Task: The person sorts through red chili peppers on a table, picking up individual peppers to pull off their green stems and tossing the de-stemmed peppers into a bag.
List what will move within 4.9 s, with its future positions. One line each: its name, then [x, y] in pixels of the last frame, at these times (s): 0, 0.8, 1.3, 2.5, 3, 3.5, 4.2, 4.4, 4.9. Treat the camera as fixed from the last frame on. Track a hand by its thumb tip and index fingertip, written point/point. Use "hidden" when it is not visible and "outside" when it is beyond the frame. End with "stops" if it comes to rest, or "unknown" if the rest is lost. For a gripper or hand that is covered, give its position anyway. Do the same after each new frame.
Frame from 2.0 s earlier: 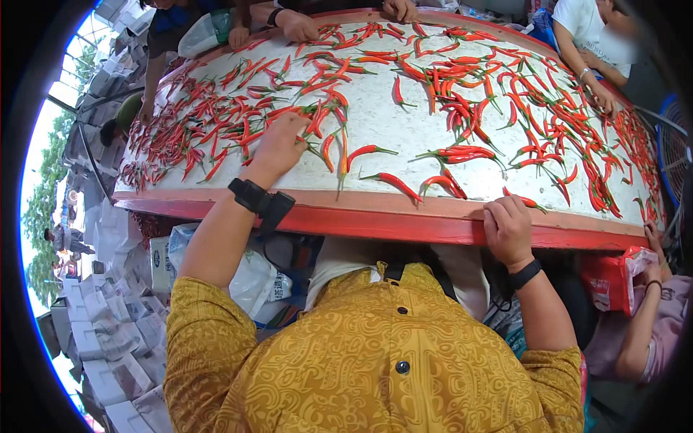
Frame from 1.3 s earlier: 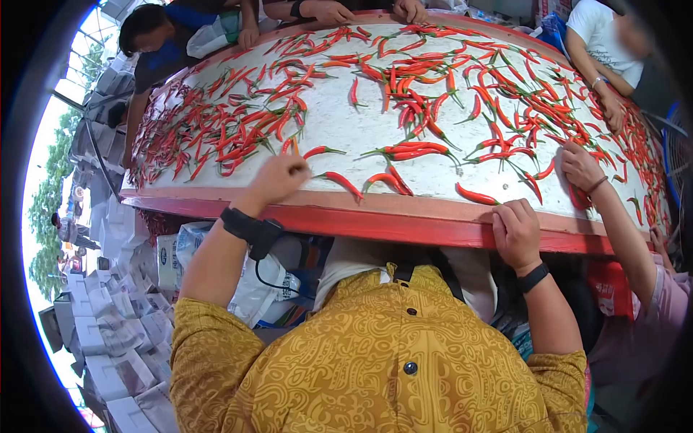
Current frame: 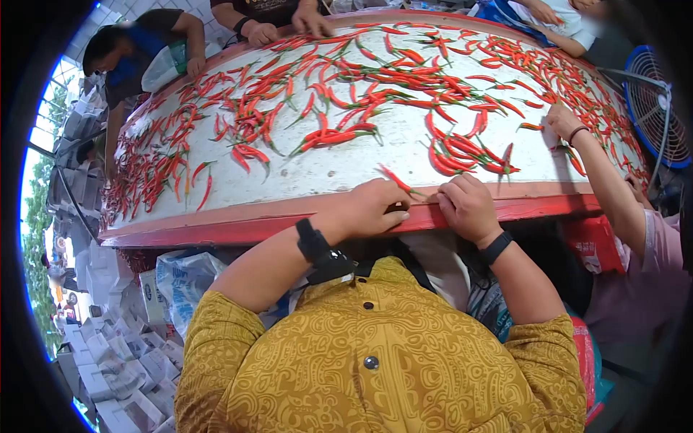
left hand: [401, 217]/[405, 205] [380, 115]/[380, 109] [436, 86]/[435, 75] [545, 182]/[543, 176] [565, 180]/[564, 175] [582, 181]/[580, 175] [601, 180]/[600, 175] [607, 180]/[606, 176] [615, 181]/[613, 178]
right hand: [442, 195]/[447, 194] [491, 192]/[487, 180] [538, 154]/[536, 141] [597, 156]/[598, 158] [610, 167]/[609, 169] [619, 164]/[614, 158] [633, 178]/[630, 179] [637, 167]/[636, 168] [624, 148]/[619, 142]

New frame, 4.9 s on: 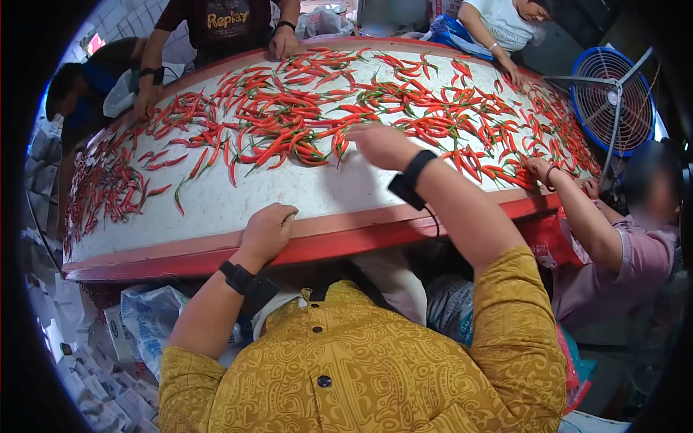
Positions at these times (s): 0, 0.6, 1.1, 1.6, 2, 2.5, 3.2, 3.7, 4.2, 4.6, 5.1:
left hand: [291, 220]/[294, 213] [346, 209]/[348, 203] [388, 202]/[392, 188] [424, 192]/[428, 184] [452, 185]/[461, 174] [486, 186]/[490, 174] [523, 185]/[518, 183] [538, 182]/[534, 180] [549, 180]/[546, 176] [558, 179]/[555, 176] [566, 178]/[563, 175]
right hand: [364, 144]/[346, 138] [404, 119]/[409, 109] [428, 168]/[416, 144] [502, 183]/[496, 171] [529, 179]/[524, 170] [549, 175]/[543, 166] [566, 169]/[564, 169] [544, 153]/[538, 138] [559, 148]/[558, 132] [577, 154]/[580, 149] [584, 179]/[580, 180]

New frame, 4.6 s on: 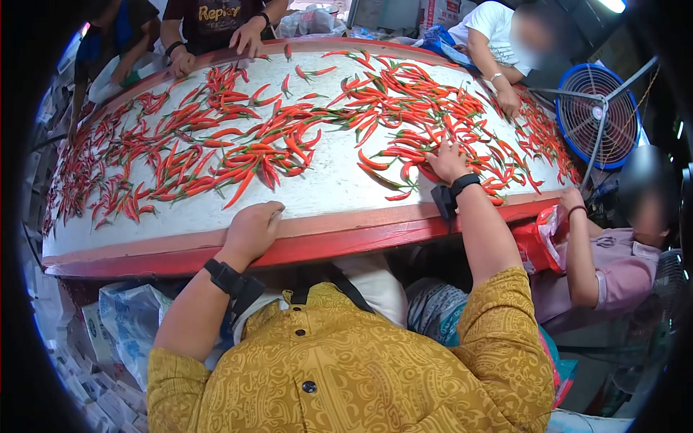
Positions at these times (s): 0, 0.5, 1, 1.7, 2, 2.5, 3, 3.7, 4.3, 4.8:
brownish orange chili pepper: hidden hidden [442, 177] [442, 177] [442, 177] [459, 171] [471, 179] [493, 195] hidden hidden
left hand: [278, 216]/[281, 210] [324, 210]/[326, 203] [368, 205]/[368, 199] [421, 197]/[418, 193] [442, 195]/[438, 189] [469, 173]/[464, 168] [437, 117]/[432, 115] [500, 208]/[501, 204] [469, 236]/[460, 230] [526, 173]/[525, 165]
right hand: [427, 154]/[446, 145] [414, 206]/[409, 206] [447, 121]/[441, 121] [452, 134]/[450, 132] [456, 132]/[457, 130] [502, 165]/[501, 161] [535, 199]/[536, 196] [546, 198]/[545, 198] [558, 191]/[555, 187] [563, 190]/[560, 188]

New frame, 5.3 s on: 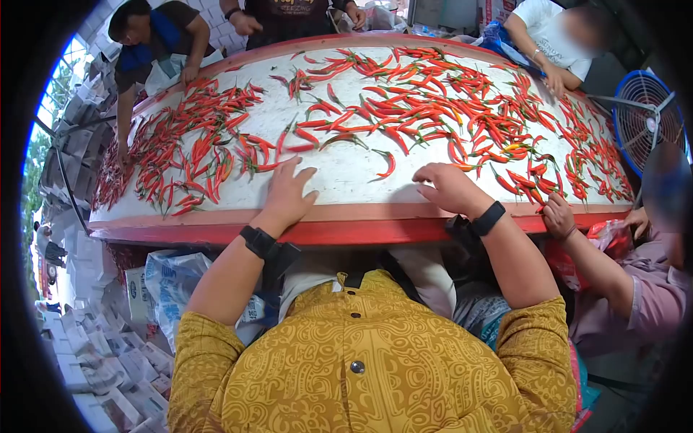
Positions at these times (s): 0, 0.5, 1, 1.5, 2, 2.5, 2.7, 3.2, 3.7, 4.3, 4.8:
yellow-orange chili pepper: [456, 115] [456, 115] [458, 116] [464, 169] [490, 171] [518, 173] [536, 176] [563, 172] [582, 175] [593, 175] [603, 176]
yellow chili pepper: [516, 147] [516, 147] [516, 147] [516, 147] [513, 152] [521, 178] [535, 179] [563, 181] [585, 183] [595, 185] [604, 181]
small orange-red chili pepper: hidden hidden hidden hidden hidden hidden hidden [576, 158] [585, 181] [594, 186] [602, 175]
pale red chili pepper: hidden hidden hidden hidden hidden hidden hidden hidden hidden [580, 140] [599, 150]
left hand: [313, 189]/[312, 168] [396, 192]/[397, 174] [441, 199]/[445, 189] [476, 168]/[475, 167] [500, 167]/[499, 169] [511, 152]/[521, 162] [533, 159]/[539, 168] [562, 168]/[567, 172] [581, 170]/[585, 180] [592, 172]/[593, 182] [605, 175]/[605, 177]
right hand: [422, 188]/[416, 179] [467, 179]/[463, 178] [465, 127]/[461, 125] [483, 182]/[482, 177] [523, 152]/[520, 147] [539, 197]/[534, 192] [579, 156]/[573, 154] [575, 164]/[573, 161] [597, 169]/[593, 166] [586, 145]/[585, 143] [603, 155]/[600, 149]

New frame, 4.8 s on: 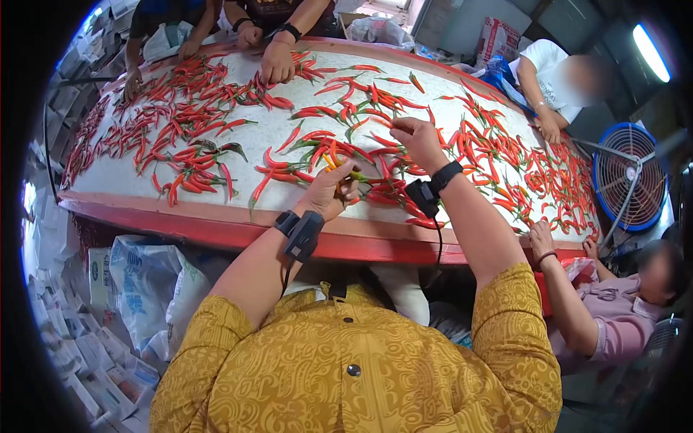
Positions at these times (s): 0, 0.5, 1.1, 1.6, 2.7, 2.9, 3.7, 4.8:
yellow-orange chili pepper: [329, 162] [364, 184] hidden hidden hidden hidden hidden hidden
yellow chili pepper: [342, 173] [381, 191] hidden hidden hidden hidden hidden hidden
small orange-red chili pepper: [337, 161] [370, 177] hidden hidden hidden hidden hidden hidden
pale red chili pepper: [381, 122] [380, 173] hidden hidden hidden hidden hidden hidden
orange-green chili pepper: hidden hidden hidden [505, 191] [505, 191] [505, 191] [519, 187] hidden
left hand: [350, 160]/[357, 167] [386, 176]/[386, 180] [205, 295]/[185, 283] [237, 184]/[223, 183] [490, 210]/[490, 201] [486, 189]/[486, 183] [527, 196]/[525, 186] [590, 261]/[587, 259]
right hand: [393, 132]/[391, 122] [406, 197]/[398, 189] [469, 233]/[463, 216] [507, 244]/[504, 238] [531, 249]/[527, 242] [561, 246]/[558, 238] [553, 223]/[548, 214] [586, 203]/[583, 201]

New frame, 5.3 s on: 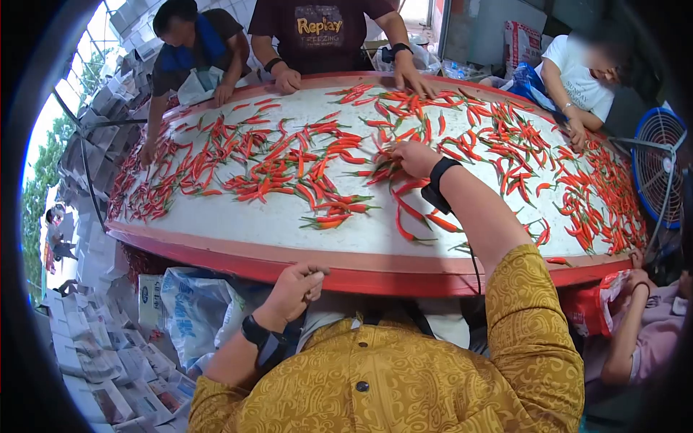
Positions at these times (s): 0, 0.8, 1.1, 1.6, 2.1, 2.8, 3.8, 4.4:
small yellow chili pepper: [390, 158] [238, 298] hidden hidden hidden hidden hidden hidden
left hand: [320, 274]/[327, 271] [251, 305]/[246, 304] [255, 334]/[247, 323] [427, 229]/[420, 218] [518, 250]/[519, 231] [564, 253]/[569, 237] [605, 243]/[608, 234] [601, 222]/[601, 216]
right hand: [404, 161]/[393, 159] [478, 230]/[467, 215] [514, 247]/[503, 234] [550, 240]/[547, 228] [580, 229]/[576, 219] [606, 250]/[603, 250] [622, 239]/[618, 232] [617, 240]/[611, 233]

